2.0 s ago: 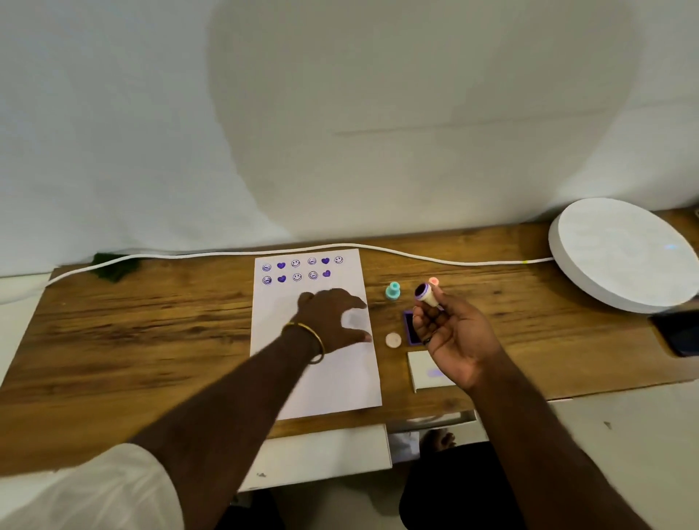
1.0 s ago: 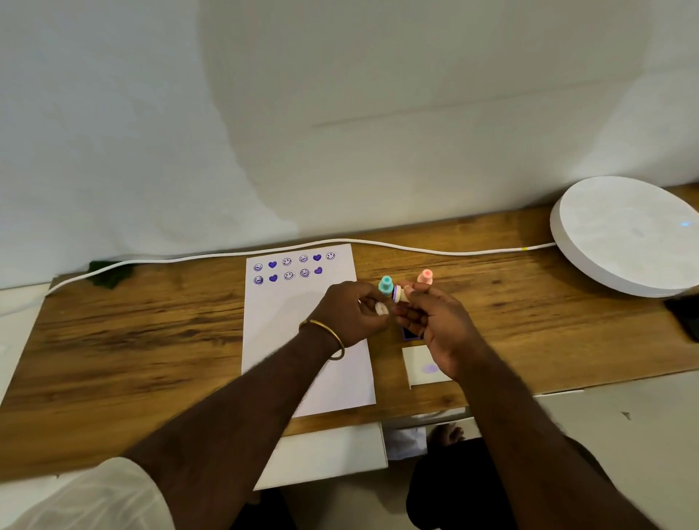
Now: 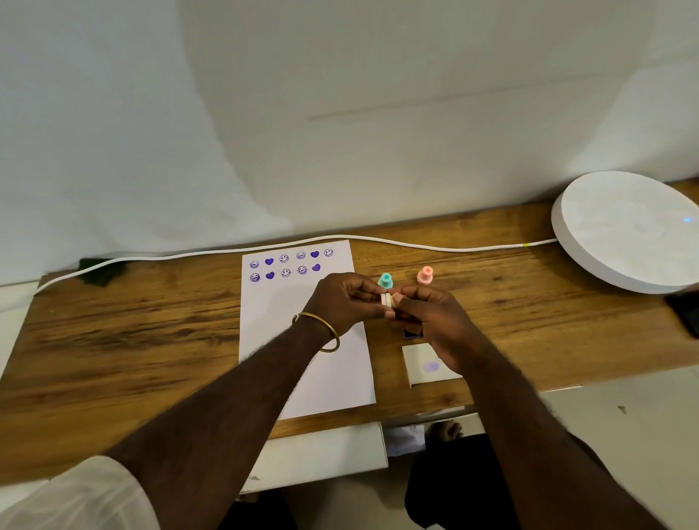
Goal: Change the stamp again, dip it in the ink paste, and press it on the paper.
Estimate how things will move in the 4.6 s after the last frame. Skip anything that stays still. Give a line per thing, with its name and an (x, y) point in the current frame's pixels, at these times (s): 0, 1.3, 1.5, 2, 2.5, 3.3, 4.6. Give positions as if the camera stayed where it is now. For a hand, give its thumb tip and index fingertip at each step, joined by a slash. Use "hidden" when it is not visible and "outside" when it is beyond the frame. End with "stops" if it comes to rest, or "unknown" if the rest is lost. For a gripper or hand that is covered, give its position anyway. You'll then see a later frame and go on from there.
small yellow stamp: (392, 299) (402, 279) stops
small pink stamp: (425, 275) hidden hidden (424, 274) (425, 263) (415, 298) (446, 288)
pink stamp cap: hidden hidden hidden hidden (416, 266) (408, 296) (386, 329)
left hand: (391, 312)/(387, 292) (389, 319)/(383, 294) (391, 320)/(384, 295) (390, 319)/(384, 297) (394, 290)/(390, 270) (416, 304)/(409, 280) (409, 334)/(397, 299)
right hand: (397, 297)/(387, 293) (407, 279)/(407, 266) (406, 283)/(407, 266) (423, 278)/(429, 255) (429, 264)/(427, 257) (418, 294)/(403, 295) (450, 285)/(440, 287)

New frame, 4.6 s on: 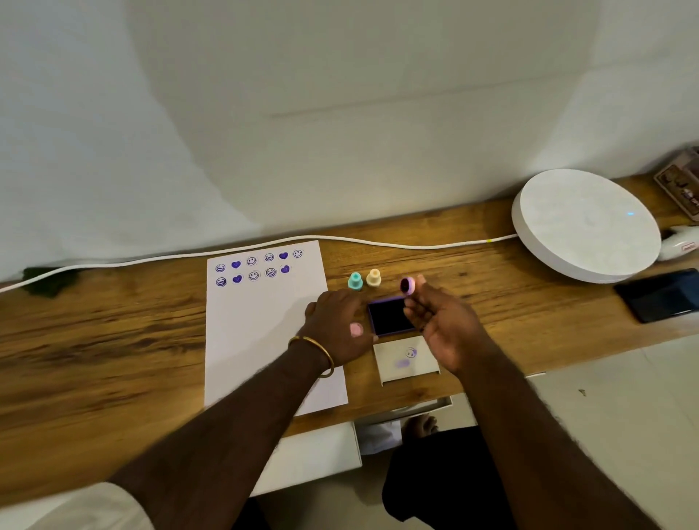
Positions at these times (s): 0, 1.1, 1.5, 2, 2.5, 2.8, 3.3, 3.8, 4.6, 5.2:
small pink stamp: (412, 285) (396, 311) (393, 312) (396, 310) (390, 312) (390, 311) (393, 312) (396, 292) (303, 254) (304, 257)
left hand: (379, 332)/(366, 299) (388, 328)/(378, 306) (386, 330)/(377, 308) (387, 328)/(377, 310) (384, 329)/(375, 310) (384, 330)/(374, 308) (386, 329)/(378, 309) (330, 299)/(316, 274) (255, 307)/(217, 263) (254, 307)/(220, 264)
right hand: (417, 282)/(407, 284) (397, 311)/(397, 300) (392, 317)/(396, 299) (395, 314)/(398, 302) (389, 317)/(392, 300) (386, 314)/(392, 300) (392, 318)/(393, 304) (389, 290)/(392, 291) (293, 255)/(302, 255) (295, 256)/(304, 255)

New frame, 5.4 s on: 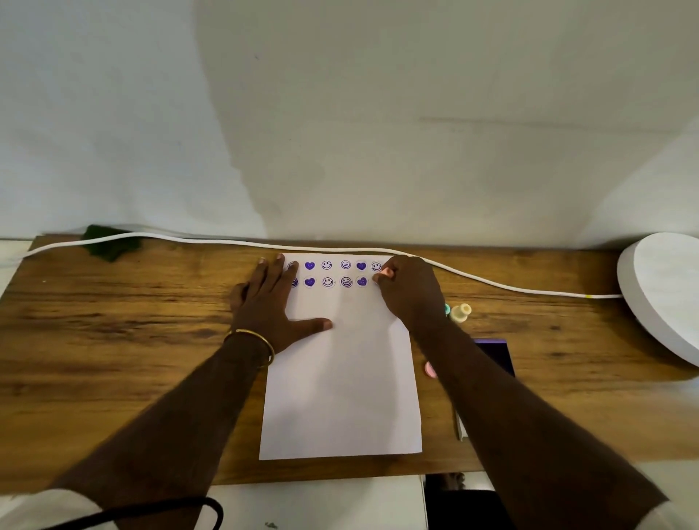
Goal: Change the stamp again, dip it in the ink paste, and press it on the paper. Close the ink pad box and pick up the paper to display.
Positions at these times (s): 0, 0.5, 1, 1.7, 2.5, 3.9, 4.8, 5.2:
small pink stamp: (387, 272) (378, 274) hidden hidden hidden (450, 270) (496, 339) (477, 346)
pink stamp cap: (430, 369) (430, 369) (430, 369) (430, 369) (430, 369) (430, 369) (430, 364) (442, 344)
left hand: (328, 318)/(291, 261) (329, 317)/(291, 261) (328, 318)/(291, 261) (328, 319)/(292, 261) (328, 318)/(292, 261) (335, 325)/(295, 255) (450, 367)/(438, 355) (470, 355)/(456, 339)
right hand: (379, 272)/(385, 270) (377, 273)/(382, 263) (378, 275)/(381, 264) (378, 276)/(381, 264) (375, 276)/(380, 265) (451, 265)/(447, 265) (507, 337)/(493, 336) (483, 342)/(476, 337)

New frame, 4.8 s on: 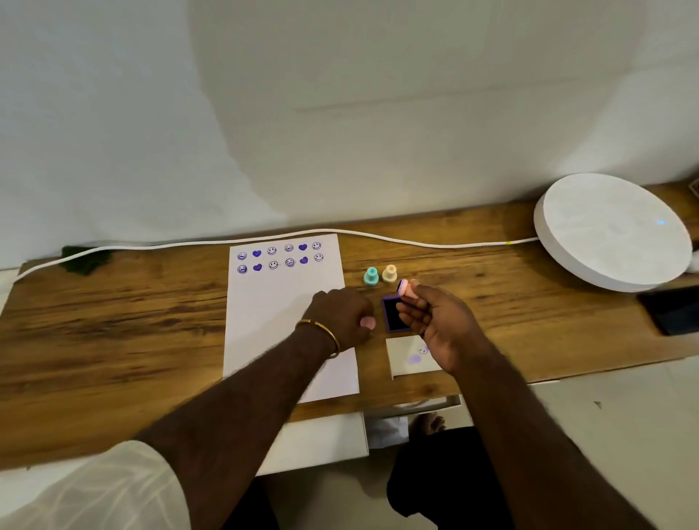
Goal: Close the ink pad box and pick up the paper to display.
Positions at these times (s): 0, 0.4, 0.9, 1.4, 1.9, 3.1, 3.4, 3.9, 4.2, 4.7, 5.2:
small pink stamp: (406, 288) (389, 296) (385, 293) (385, 293) (389, 297) (408, 273) stops
pink stamp cap: (368, 322) (372, 302) (376, 293) (376, 293) (382, 296) hidden hidden hidden hidden hidden hidden
cream ink pad lid: (414, 355) (414, 355) (414, 355) (414, 355) (414, 355) (414, 355) (419, 357) (420, 338) (414, 305) stops
left hand: (375, 320)/(369, 312) (384, 305)/(376, 294) (384, 306)/(378, 283) (380, 303)/(381, 282) (385, 306)/(384, 286) (389, 344)/(380, 332) (393, 358)/(389, 348) (403, 352)/(389, 332) (395, 314)/(382, 295) (389, 319)/(383, 297) (390, 320)/(381, 298)
right hand: (413, 285)/(406, 287) (393, 292)/(389, 289) (390, 291)/(385, 286) (387, 291)/(382, 285) (388, 296)/(384, 291) (434, 282)/(448, 260) (451, 353)/(456, 348) (440, 347)/(442, 334) (441, 315)/(446, 293) (443, 313)/(439, 299) (429, 314)/(434, 300)

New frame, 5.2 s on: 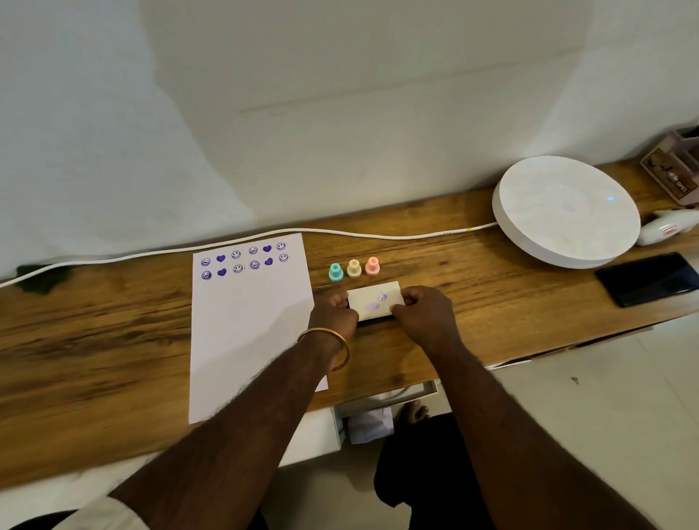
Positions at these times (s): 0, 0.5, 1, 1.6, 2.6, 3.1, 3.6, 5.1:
white stamped paper sheet: (255, 323) (255, 323) (255, 323) (256, 323) (179, 293) hidden hidden hidden
left hand: (356, 314)/(347, 293) (330, 306)/(320, 289) (218, 323)/(194, 321) (213, 311)/(196, 316) (51, 283)/(57, 264) unknown
right hand: (393, 305)/(399, 291) (388, 297)/(408, 280) (278, 319)/(308, 301) (276, 332)/(310, 297) (257, 256)/(263, 255) unknown

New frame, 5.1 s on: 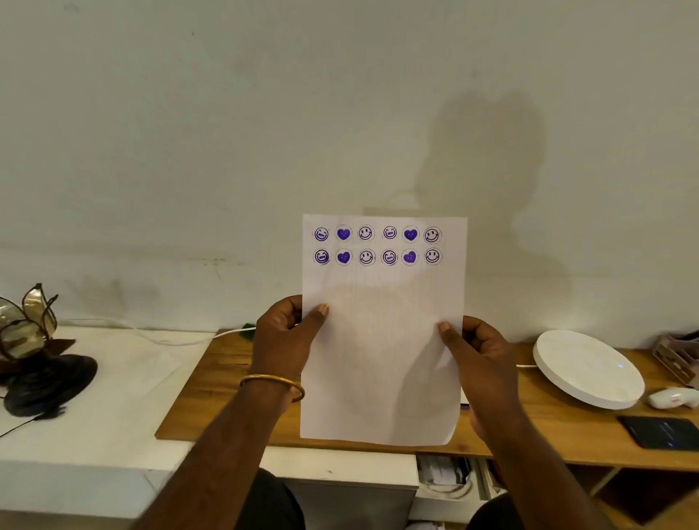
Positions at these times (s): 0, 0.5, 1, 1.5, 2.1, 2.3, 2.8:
white stamped paper sheet: (382, 330) (382, 330) (385, 335) (363, 379) (360, 388) stops
left hand: (323, 305)/(318, 299) (324, 305)/(319, 301) (316, 319)/(313, 311) (314, 370)/(313, 365) (324, 379)/(321, 376) stops
right hand: (446, 324)/(445, 322) (447, 325)/(446, 321) (449, 325)/(443, 324) (410, 364)/(415, 360) (397, 378)/(400, 376) stops

